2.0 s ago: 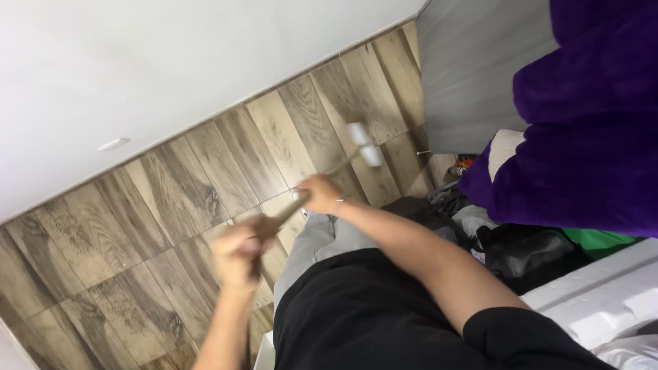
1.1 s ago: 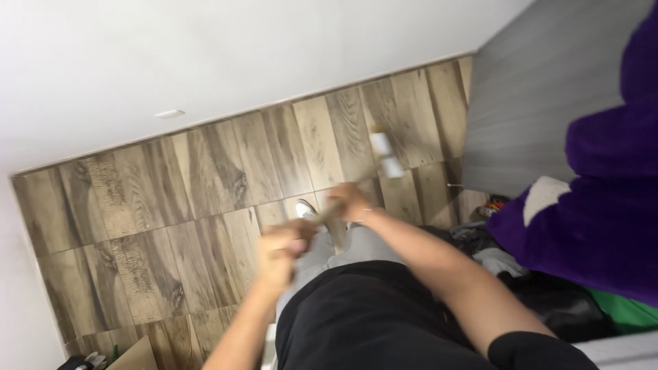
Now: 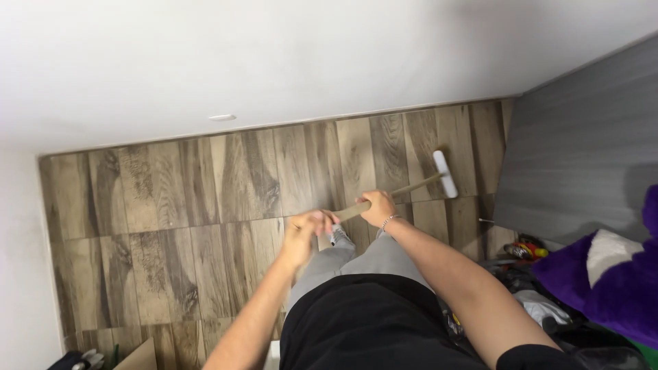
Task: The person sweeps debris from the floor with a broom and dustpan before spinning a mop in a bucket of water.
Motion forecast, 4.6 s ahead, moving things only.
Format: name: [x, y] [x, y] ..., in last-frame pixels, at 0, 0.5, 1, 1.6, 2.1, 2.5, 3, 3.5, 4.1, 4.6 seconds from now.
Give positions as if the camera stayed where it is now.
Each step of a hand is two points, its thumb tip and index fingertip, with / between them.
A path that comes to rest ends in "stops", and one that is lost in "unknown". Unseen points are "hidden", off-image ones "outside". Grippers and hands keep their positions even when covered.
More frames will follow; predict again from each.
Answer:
broom with wooden handle and white head: [401, 190] [263, 160] [318, 170] [298, 213] [278, 232] [390, 169] [389, 195] [525, 140] [385, 156] [496, 142]
left hand: [324, 213]/[320, 240] [274, 195]/[266, 225] [217, 219]/[224, 252] [287, 273]/[268, 294] [296, 298]/[285, 320] [389, 249]/[363, 272] [489, 250]/[443, 278] [532, 188]/[498, 208] [525, 181]/[496, 202] [456, 173]/[451, 199]
right hand: [359, 204]/[362, 207] [256, 194]/[263, 196] [285, 193]/[292, 197] [300, 200]/[308, 207] [273, 221]/[289, 220] [358, 187]/[369, 194] [353, 187]/[370, 192] [460, 159]/[468, 165] [359, 182]/[381, 181] [442, 174]/[437, 172]

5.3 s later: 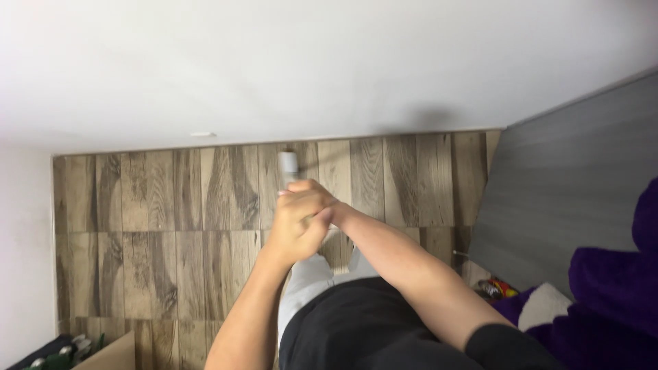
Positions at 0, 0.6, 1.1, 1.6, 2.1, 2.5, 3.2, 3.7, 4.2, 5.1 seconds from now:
broom with wooden handle and white head: [290, 173] [352, 185] [271, 169] [363, 182] [256, 180] [389, 197] [287, 180] [340, 206] [298, 198] [189, 254]
left hand: [331, 205]/[323, 225] [248, 197]/[256, 226] [278, 188]/[277, 219] [263, 191]/[274, 220] [294, 190]/[290, 213] [311, 220]/[310, 239] [295, 207]/[284, 232] [238, 229]/[254, 252] [274, 247]/[269, 272] [194, 318]/[186, 334]
right hand: [287, 197]/[302, 200] [316, 198]/[314, 197] [275, 196]/[283, 199] [324, 192]/[330, 196] [281, 195]/[299, 201] [354, 209]/[360, 216] [318, 208]/[319, 213] [310, 214]/[311, 217] [290, 219]/[305, 230] [218, 259]/[227, 266]

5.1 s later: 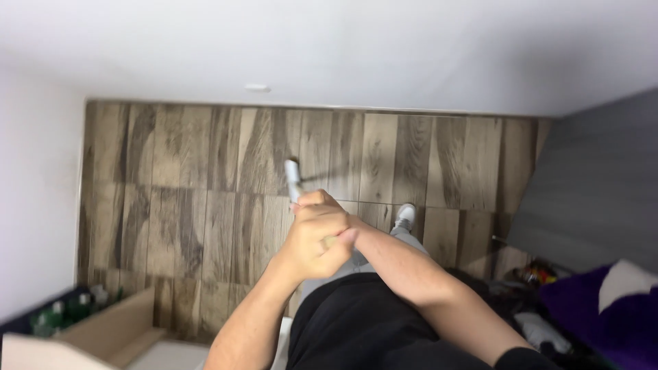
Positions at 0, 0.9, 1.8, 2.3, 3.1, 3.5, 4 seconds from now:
broom with wooden handle and white head: [295, 185] [438, 209] [550, 185] [532, 180] [548, 153] [544, 133] [539, 110]
left hand: [354, 227]/[334, 248] [491, 235]/[454, 245] [533, 193]/[499, 190] [502, 177]/[477, 165] [524, 149]/[496, 142] [529, 126]/[500, 118] [527, 94]/[498, 93]
right hand: [296, 205]/[305, 214] [403, 207]/[410, 209] [477, 171]/[473, 186] [467, 169]/[468, 179] [485, 145]/[481, 158] [483, 130]/[482, 145] [476, 112]/[479, 126]

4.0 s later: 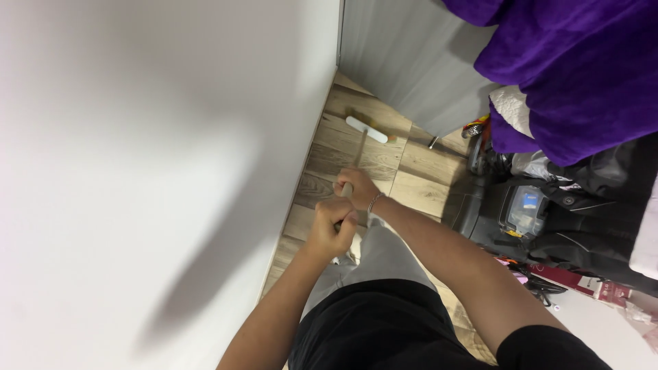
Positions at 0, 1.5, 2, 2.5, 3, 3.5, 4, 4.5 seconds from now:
broom with wooden handle and white head: [357, 162] [344, 88] [349, 83] [353, 95] [362, 107] [380, 125] [401, 141] [412, 165]
left hand: [353, 209]/[345, 232] [327, 107]/[322, 135] [335, 106]/[327, 133] [339, 122]/[330, 146] [345, 137]/[335, 162] [365, 153]/[353, 178] [384, 178]/[373, 198] [403, 215]/[386, 235]
right hand: [334, 187]/[347, 190] [315, 126]/[316, 128] [319, 126]/[326, 128] [326, 132]/[335, 136] [334, 142]/[343, 146] [350, 156]/[357, 160] [374, 168]/[376, 174] [371, 190]/[381, 197]

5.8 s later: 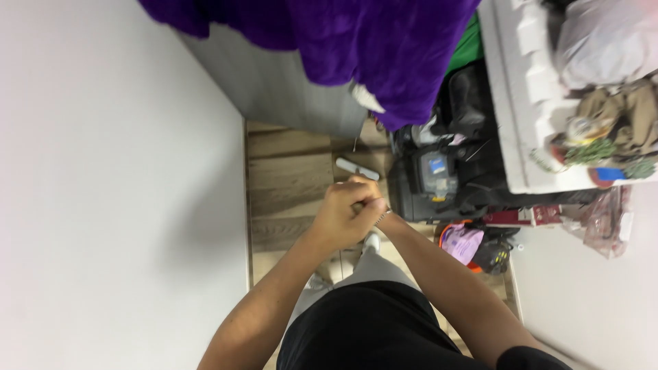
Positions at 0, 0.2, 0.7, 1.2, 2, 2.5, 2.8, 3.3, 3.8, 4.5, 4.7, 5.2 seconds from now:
broom with wooden handle and white head: [358, 173] [397, 164] [437, 151] [431, 145] [429, 144] [431, 151] [423, 164] [397, 177] [365, 168] [364, 162] [360, 158] [340, 163]
gray door: [272, 90] [272, 90] [272, 90] [259, 83] [248, 85] hidden hidden hidden hidden [232, 121] [232, 128] [230, 121]
purple blanket: [365, 46] [365, 46] [365, 46] outside outside outside [302, 14] [229, 89] [143, 157] [96, 244] [100, 275] [109, 252]
left hand: [384, 200]/[371, 217] [436, 156]/[436, 157] [465, 87]/[460, 92] [482, 36]/[479, 25] [430, 27]/[424, 22] [405, 44]/[400, 44] [398, 72]/[387, 82] [350, 151]/[345, 157] [303, 175]/[302, 181] [268, 168]/[255, 167] [260, 177]/[241, 175] [251, 160]/[236, 163]
right hand: [341, 189]/[347, 190] [376, 160]/[377, 165] [437, 129]/[440, 127] [438, 115]/[434, 114] [437, 117]/[433, 117] [436, 130]/[432, 131] [425, 144]/[419, 146] [390, 155]/[386, 156] [360, 176]/[353, 176] [357, 168]/[350, 168] [353, 164]/[347, 164] [335, 170]/[329, 169]

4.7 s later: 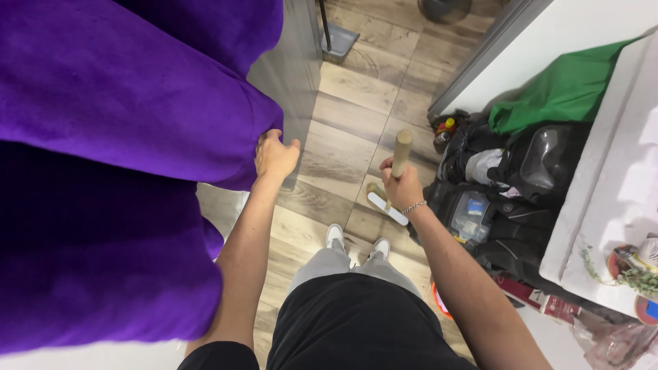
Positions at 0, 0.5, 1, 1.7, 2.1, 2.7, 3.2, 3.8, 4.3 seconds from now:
broom with wooden handle and white head: [397, 171] [376, 165] [331, 183] [368, 170] [384, 151] [406, 95] [415, 86] [367, 126] [324, 153]
purple blanket: [123, 164] [137, 149] [161, 139] stops
left hand: [294, 143]/[279, 133] [292, 125]/[278, 120] [270, 176]/[286, 174] [407, 164]/[374, 183] [429, 156]/[398, 175] [396, 115]/[385, 138] [401, 112]/[384, 138] [369, 126]/[353, 152] [353, 102]/[340, 128]
right hand: [387, 173]/[381, 170] [367, 170]/[362, 166] [334, 201]/[332, 192] [349, 178]/[354, 186] [364, 152]/[368, 160] [383, 152]/[392, 141] [383, 166]/[393, 153] [354, 146]/[366, 121] [316, 169]/[314, 162]

